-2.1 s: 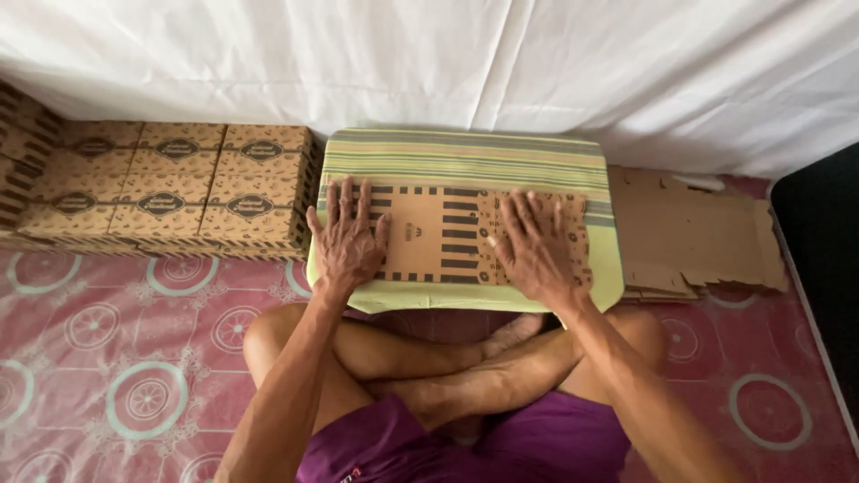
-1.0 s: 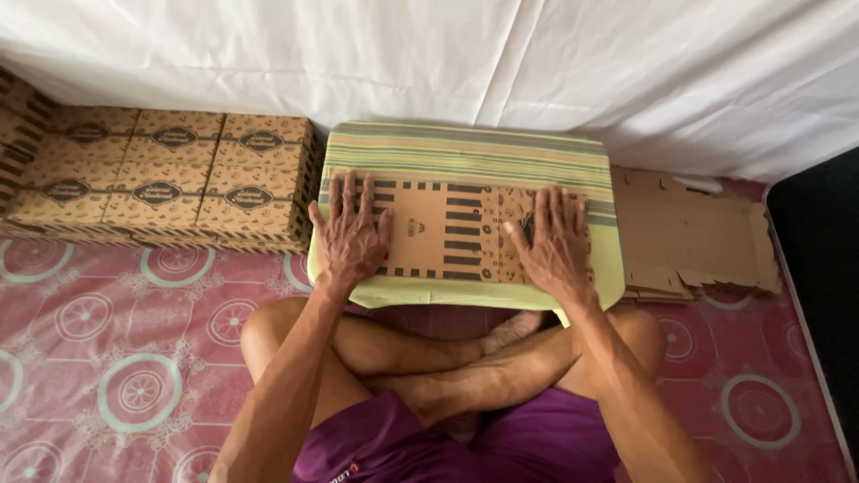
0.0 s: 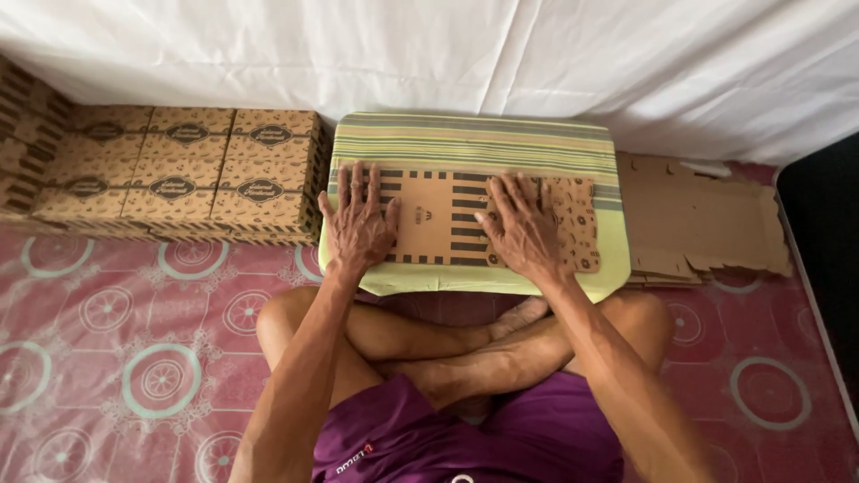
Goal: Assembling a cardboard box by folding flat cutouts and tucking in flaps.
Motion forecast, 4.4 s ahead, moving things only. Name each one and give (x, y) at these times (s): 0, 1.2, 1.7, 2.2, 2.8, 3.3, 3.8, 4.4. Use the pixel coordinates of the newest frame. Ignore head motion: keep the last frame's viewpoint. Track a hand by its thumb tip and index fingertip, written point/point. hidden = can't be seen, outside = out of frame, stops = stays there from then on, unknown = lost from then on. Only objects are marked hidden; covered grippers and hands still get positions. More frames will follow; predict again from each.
printed brown cardboard box blank: (467, 220) (468, 218) (471, 219) (471, 217) (471, 218) (472, 158) (477, 210) (476, 208)
left hand: (395, 198)/(374, 167) (397, 201)/(375, 168) (397, 199)/(376, 169) (389, 208)/(384, 151) (367, 175)/(372, 172) (332, 169)/(349, 161) (428, 289)/(434, 260) (412, 277)/(447, 254)
right hand: (476, 214)/(491, 181) (546, 254)/(550, 224) (606, 256)/(628, 233) (549, 201)/(549, 163) (566, 175)/(564, 172) (606, 183)/(608, 184) (472, 287)/(481, 256) (466, 283)/(465, 251)

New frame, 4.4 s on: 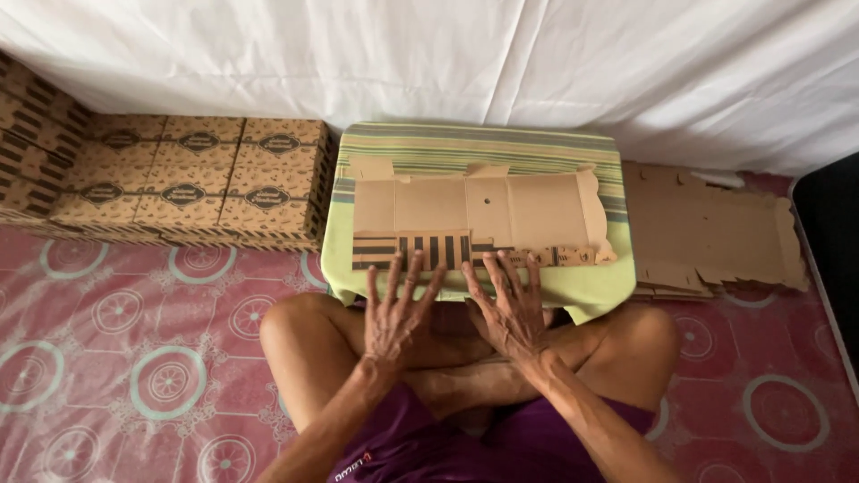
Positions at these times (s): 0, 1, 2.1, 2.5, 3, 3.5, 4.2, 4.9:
left hand: (411, 287)/(445, 265) (446, 305)/(453, 256) (465, 307)/(485, 256) (454, 301)/(481, 259) (464, 288)/(464, 242) (418, 177)/(393, 167) (423, 222)/(417, 191) (448, 219)/(438, 186)
right hand: (466, 294)/(463, 262) (489, 306)/(473, 263) (545, 305)/(545, 263) (532, 313)/(531, 259) (533, 315)/(537, 261) (530, 319)/(532, 265) (457, 194)/(478, 152) (446, 208)/(452, 188)

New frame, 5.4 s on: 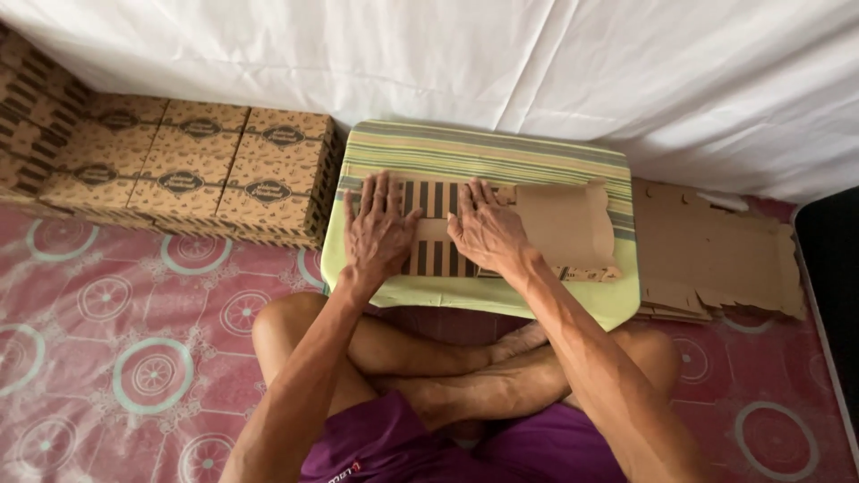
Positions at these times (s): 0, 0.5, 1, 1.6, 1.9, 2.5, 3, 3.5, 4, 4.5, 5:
printed brown cardboard box blank: (483, 231) (483, 231) (485, 237) (476, 233) (456, 238) stops
left hand: (422, 209)/(394, 179) (461, 225)/(457, 188) (461, 212)/(446, 183) (435, 199)/(447, 184) (441, 208)/(441, 192) (486, 217)/(473, 196) (505, 241)/(498, 209) (509, 244)/(493, 202) (500, 249)/(493, 205) stops
right hand: (452, 218)/(466, 189) (494, 206)/(488, 176) (555, 217)/(548, 204) (567, 199)/(561, 193) (543, 214)/(530, 201) (511, 237)/(509, 212) (508, 235)/(506, 201) (535, 246)/(537, 214) (501, 234)/(503, 205) (547, 235)/(554, 212) (511, 226)/(514, 201)

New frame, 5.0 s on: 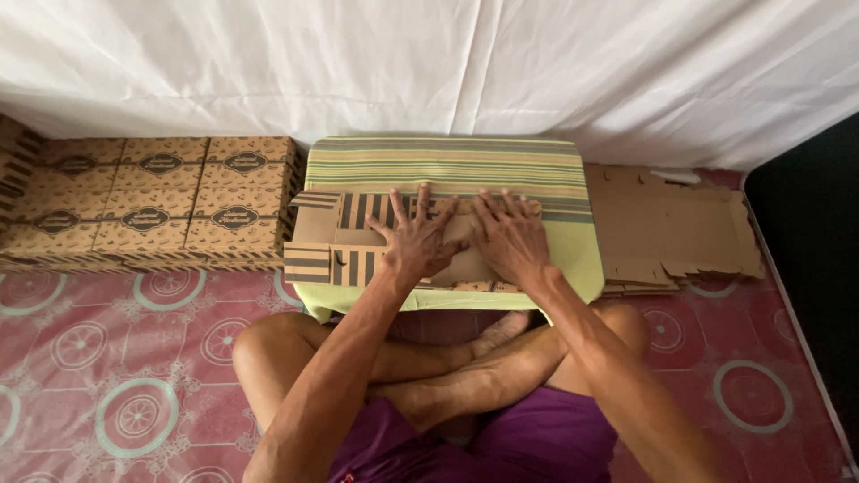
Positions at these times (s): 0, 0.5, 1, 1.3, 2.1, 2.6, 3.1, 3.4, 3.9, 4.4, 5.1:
printed brown cardboard box blank: (427, 240) (427, 245) (419, 242) (418, 245) (441, 236) (432, 227) (432, 211) (428, 214) (441, 219) stops
left hand: (466, 242)/(453, 202) (467, 245)/(457, 203) (382, 187)/(365, 150) (267, 213)/(255, 208) (314, 242)/(298, 223) (315, 238)/(300, 203) (382, 331)/(369, 303) (371, 308)/(357, 290) (423, 272)/(390, 275) (420, 265)/(387, 253) (380, 260)/(368, 261)
right hand: (475, 222)/(476, 198) (532, 227)/(529, 202) (530, 285)/(542, 250) (534, 300)/(537, 290) (571, 239)/(571, 236) (550, 191)/(548, 181) (467, 85)/(462, 62) (446, 220)/(464, 190) (448, 256)/(479, 223) (476, 253)/(498, 222) (489, 283)/(496, 265)

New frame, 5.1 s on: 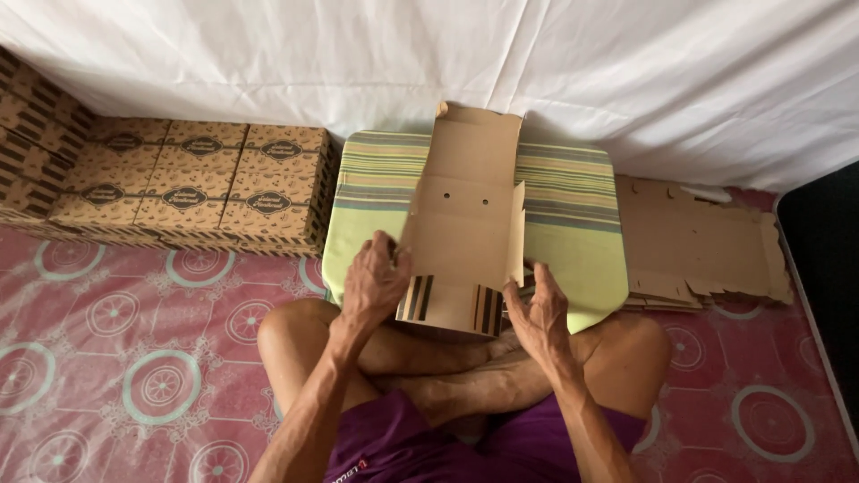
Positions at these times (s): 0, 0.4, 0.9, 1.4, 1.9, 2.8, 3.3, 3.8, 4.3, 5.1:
printed brown cardboard box blank: (466, 217) (469, 218) (465, 205) (470, 198) (475, 201) (493, 204) stops
left hand: (406, 252)/(394, 252) (401, 258)/(390, 269) (386, 251)/(391, 239) (427, 228)/(402, 242) (436, 244)/(415, 260) (474, 226)/(454, 257) (442, 243)/(425, 247) (448, 273)/(432, 261) (446, 273)/(430, 265) (448, 269)/(448, 281)
right hand: (513, 283)/(521, 266) (518, 283)/(529, 272) (518, 267)/(523, 256) (524, 255)/(526, 266) (537, 257)/(545, 265) (455, 285)/(463, 276) (463, 270)/(467, 258) (465, 274)/(470, 254) (468, 268)/(470, 246) (465, 269)/(470, 247)

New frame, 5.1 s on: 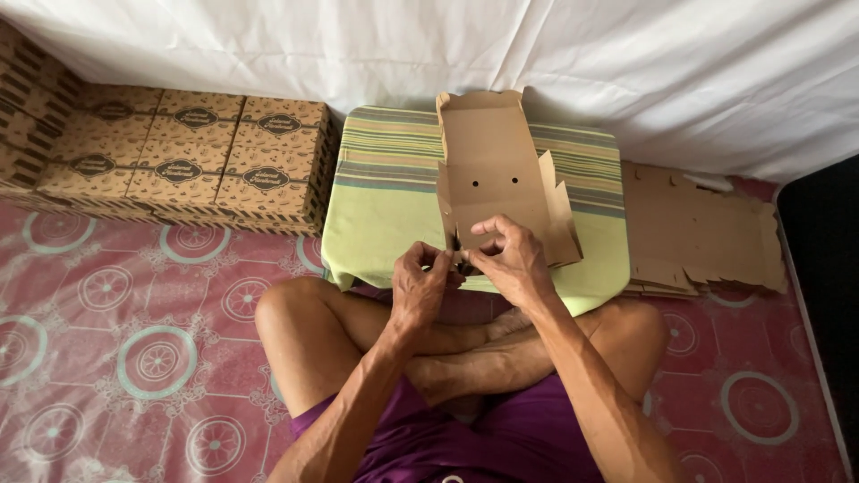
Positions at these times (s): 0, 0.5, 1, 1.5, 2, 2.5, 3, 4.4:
left hand: (449, 253)/(448, 265) (454, 253)/(455, 268) (463, 253)/(457, 266) (466, 261)/(453, 276) (479, 268)/(477, 285) (438, 221)/(427, 214) (454, 190)/(432, 185) (435, 180)/(432, 192)
right hand: (467, 253)/(472, 231) (483, 244)/(475, 232) (469, 257)/(466, 250) (514, 215)/(512, 204) (579, 214)/(572, 204) (475, 242)/(482, 222) (468, 245)/(470, 245) (542, 177)/(544, 174)

